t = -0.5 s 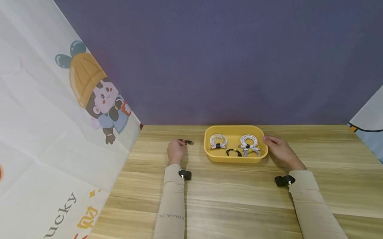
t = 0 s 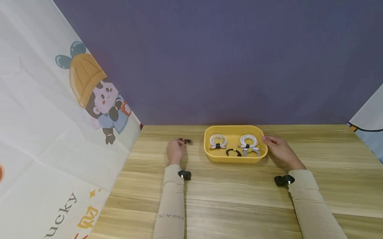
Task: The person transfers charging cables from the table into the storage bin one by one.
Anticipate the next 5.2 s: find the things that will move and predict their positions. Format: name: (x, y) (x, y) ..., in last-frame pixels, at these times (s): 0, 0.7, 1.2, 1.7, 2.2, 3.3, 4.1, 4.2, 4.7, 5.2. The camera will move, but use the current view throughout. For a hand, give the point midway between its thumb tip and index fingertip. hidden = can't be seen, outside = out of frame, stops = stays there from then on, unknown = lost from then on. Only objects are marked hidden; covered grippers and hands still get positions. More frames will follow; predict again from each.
coiled black charging cable: (185, 141) (184, 139) (184, 138) (185, 137) (185, 136) (187, 132) (190, 130) (190, 130) (194, 130) (197, 129)
left hand: (185, 145) (185, 142) (186, 141) (186, 140) (186, 139) (188, 136) (191, 134) (192, 134) (195, 133) (198, 133)

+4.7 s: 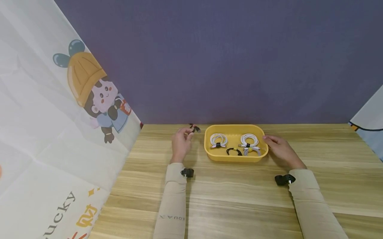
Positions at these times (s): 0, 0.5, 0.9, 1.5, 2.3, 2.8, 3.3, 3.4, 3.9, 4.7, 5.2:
coiled black charging cable: (193, 129) (196, 128) (200, 128) (204, 129) (208, 134) (213, 133) (216, 135) (217, 136) (223, 138) (227, 139) (233, 139)
left hand: (194, 132) (198, 132) (201, 132) (204, 134) (208, 139) (214, 138) (217, 140) (218, 140) (223, 144) (228, 145) (234, 143)

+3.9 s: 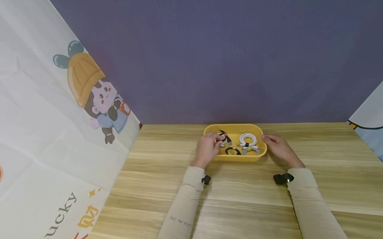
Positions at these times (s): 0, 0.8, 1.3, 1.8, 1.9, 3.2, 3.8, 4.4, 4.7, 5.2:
coiled black charging cable: (223, 136) (228, 137) (234, 136) (236, 137) (237, 137) (235, 140) (234, 140) (234, 140) (234, 141) (230, 140)
left hand: (224, 141) (229, 142) (235, 141) (238, 141) (238, 141) (235, 143) (232, 143) (231, 144) (233, 143) (226, 128)

